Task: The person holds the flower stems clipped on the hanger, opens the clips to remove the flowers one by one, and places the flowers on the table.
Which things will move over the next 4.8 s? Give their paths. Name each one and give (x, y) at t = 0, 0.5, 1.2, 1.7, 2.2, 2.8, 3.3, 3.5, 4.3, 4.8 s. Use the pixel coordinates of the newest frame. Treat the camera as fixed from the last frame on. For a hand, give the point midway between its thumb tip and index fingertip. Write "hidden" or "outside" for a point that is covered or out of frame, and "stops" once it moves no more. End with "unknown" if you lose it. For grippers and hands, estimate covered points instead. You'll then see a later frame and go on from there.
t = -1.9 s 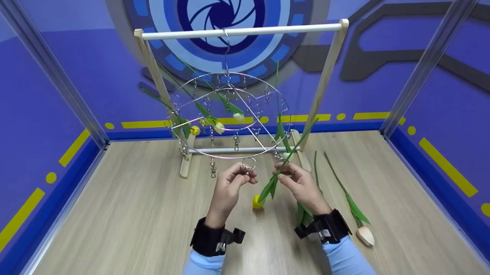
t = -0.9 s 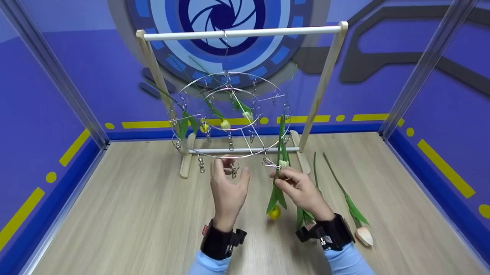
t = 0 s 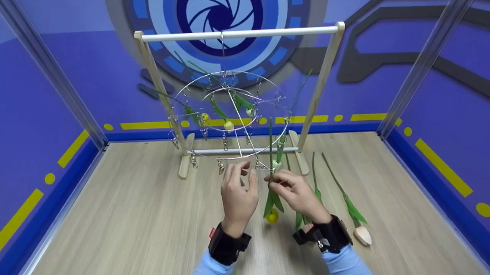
right hand: (271, 185) (268, 186) (268, 189) (269, 193) stops

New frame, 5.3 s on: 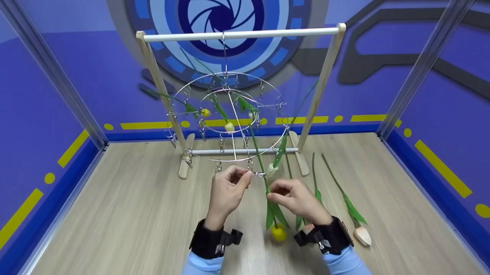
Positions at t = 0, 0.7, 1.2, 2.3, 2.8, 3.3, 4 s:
yellow tulip: (270, 197) (270, 198) (271, 198) (272, 197) (275, 194) (282, 190) (295, 186)
right hand: (269, 199) (270, 199) (270, 199) (272, 198) (276, 194) (283, 190) (296, 183)

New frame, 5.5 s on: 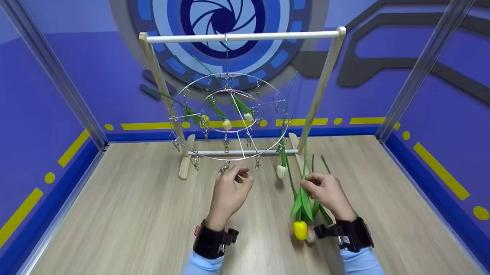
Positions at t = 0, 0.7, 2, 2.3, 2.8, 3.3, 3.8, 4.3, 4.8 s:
yellow tulip: (302, 192) (296, 197) (285, 204) (283, 206) (280, 205) (279, 205) (280, 205) (279, 205) (281, 212)
right hand: (304, 184) (299, 193) (291, 202) (290, 201) (288, 201) (287, 201) (286, 201) (285, 201) (288, 199)

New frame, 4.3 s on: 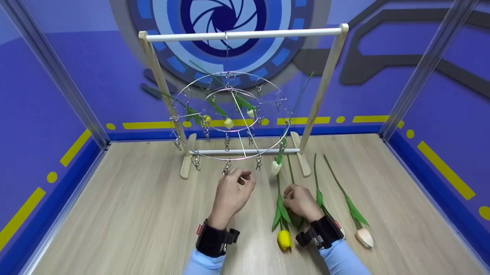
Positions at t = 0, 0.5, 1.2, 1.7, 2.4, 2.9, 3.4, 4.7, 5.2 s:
yellow tulip: (280, 206) (284, 218) stops
white tulip: (283, 145) (283, 145) (283, 145) (283, 145) (283, 145) (283, 145) (283, 145) (284, 159) (284, 161)
left hand: (255, 179) (256, 180) (263, 183) (269, 186) (285, 182) (294, 165) (292, 159) (270, 170) (273, 175)
right hand: (287, 201) (290, 198) (294, 186) (300, 177) (304, 161) (304, 151) (300, 148) (283, 152) (283, 159)

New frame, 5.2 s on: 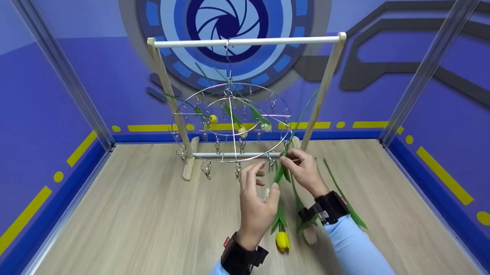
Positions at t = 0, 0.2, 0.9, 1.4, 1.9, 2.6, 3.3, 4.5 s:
white tulip: (283, 162) (283, 164) (287, 165) (293, 171) (290, 172) (282, 177) stops
left hand: (273, 176) (279, 178) (282, 169) (283, 161) (281, 160) (271, 163) (268, 162) (271, 168)
right hand: (284, 161) (284, 164) (288, 172) (293, 175) (290, 178) (285, 183) (282, 188) (279, 187)

